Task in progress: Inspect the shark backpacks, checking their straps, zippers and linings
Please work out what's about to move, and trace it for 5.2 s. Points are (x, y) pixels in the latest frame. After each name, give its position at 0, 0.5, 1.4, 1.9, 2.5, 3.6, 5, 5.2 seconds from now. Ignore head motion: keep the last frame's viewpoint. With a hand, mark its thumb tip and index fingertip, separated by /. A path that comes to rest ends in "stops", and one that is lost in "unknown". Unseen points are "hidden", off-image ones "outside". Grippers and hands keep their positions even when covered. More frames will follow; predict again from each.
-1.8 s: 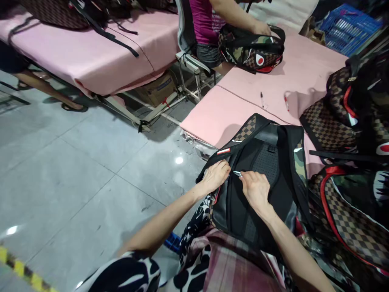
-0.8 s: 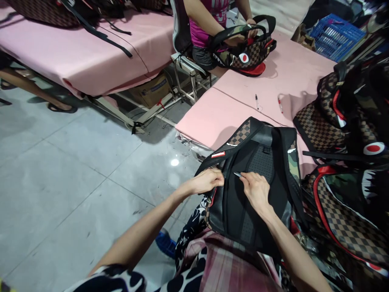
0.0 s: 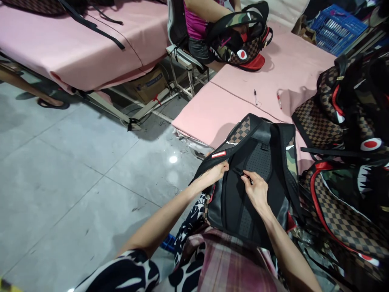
checkered camo shark backpack: (250, 181) (250, 181) (249, 180) (251, 181) (251, 182) (256, 190) (262, 194) (260, 194)
small metal thread snips: (239, 173) (239, 172) (235, 170) (239, 175) (252, 169) (282, 187) (287, 161) (280, 158)
left hand: (226, 168)/(227, 171) (227, 167)/(229, 168) (221, 166)/(221, 171) (217, 165)/(219, 165) (229, 151)/(230, 154) (270, 149)/(262, 146) (262, 159)/(267, 155) (261, 158)/(265, 155)
right hand: (244, 177)/(242, 173) (244, 177)/(243, 172) (239, 173)/(237, 171) (244, 179)/(242, 174) (255, 175)/(255, 168) (280, 175)/(284, 182) (287, 163)/(289, 152) (283, 162)/(282, 158)

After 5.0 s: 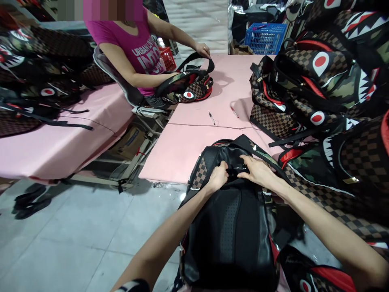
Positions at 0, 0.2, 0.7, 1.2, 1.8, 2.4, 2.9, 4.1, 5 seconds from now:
checkered camo shark backpack: (230, 215) (229, 215) (227, 214) (226, 215) (225, 217) (219, 243) (217, 247) (217, 252) (214, 235)
small metal thread snips: (241, 170) (237, 168) (233, 166) (235, 165) (248, 212) (233, 249) (224, 245) (222, 251) (248, 194)
left hand: (224, 175)/(228, 169) (224, 175)/(227, 170) (224, 174)/(227, 168) (220, 172)/(223, 165) (217, 239)/(222, 240) outside/(215, 288) outside/(215, 289) (205, 245)/(205, 239) (219, 256)/(206, 254)
right hand: (241, 172)/(240, 160) (241, 170)/(239, 167) (234, 171)/(233, 170) (237, 167)/(235, 164) (253, 214)/(249, 207) (236, 258)/(232, 249) (228, 253)/(226, 243) (231, 257)/(228, 246) (241, 204)/(239, 185)

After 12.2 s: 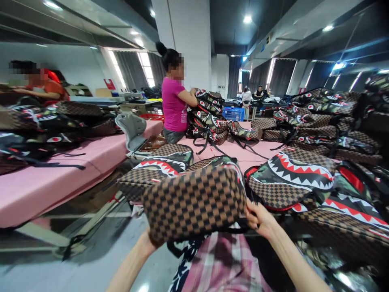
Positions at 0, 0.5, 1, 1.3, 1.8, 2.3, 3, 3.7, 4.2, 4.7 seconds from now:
checkered camo shark backpack: (194, 199) (210, 215) (210, 206) (210, 208) (210, 207) (211, 207) (209, 207) (210, 206) (208, 204) (209, 208)
small metal thread snips: (256, 214) (258, 221) (239, 209) (236, 209) (230, 203) (230, 234) (232, 172) hidden hidden hidden
right hand: (243, 199)/(246, 211) (248, 220)/(248, 223) (238, 210)/(237, 208) (235, 209)/(233, 206) (229, 202)/(228, 203) (232, 237)/(227, 239) (232, 171)/(231, 171) (220, 184)/(215, 183) unknown

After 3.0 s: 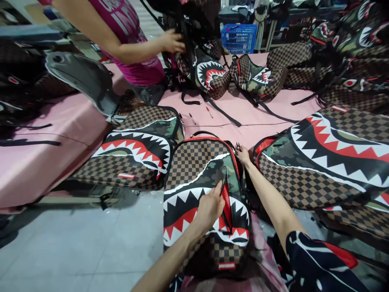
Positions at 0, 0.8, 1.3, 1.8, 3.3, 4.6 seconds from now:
checkered camo shark backpack: (205, 203) (203, 221) (202, 210) (204, 213) (210, 200) (208, 201)
left hand: (218, 198)/(221, 181) (222, 213)/(226, 192) (226, 222)/(238, 203) (226, 202)/(232, 189) (209, 226)/(214, 229) (168, 168)/(169, 163)
right hand: (236, 148)/(236, 147) (216, 187)/(210, 182) unknown

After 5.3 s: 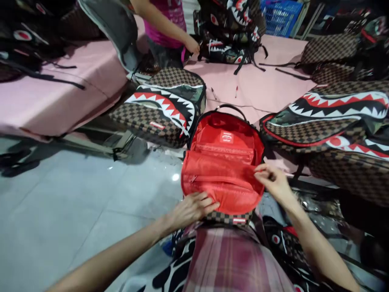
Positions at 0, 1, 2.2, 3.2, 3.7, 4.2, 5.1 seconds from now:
checkered camo shark backpack: (224, 169) (222, 177) (220, 188) (222, 181) (228, 190) (213, 188) (220, 181)
small metal thread snips: (269, 176) (235, 204) (242, 163) (290, 183) (283, 195) hidden hidden
right hand: (258, 174)/(258, 174) (233, 194)/(225, 187) (250, 164)/(243, 162) (286, 176)/(280, 171) (276, 190)/(269, 176) (242, 222)/(218, 215) (241, 210)/(226, 204)

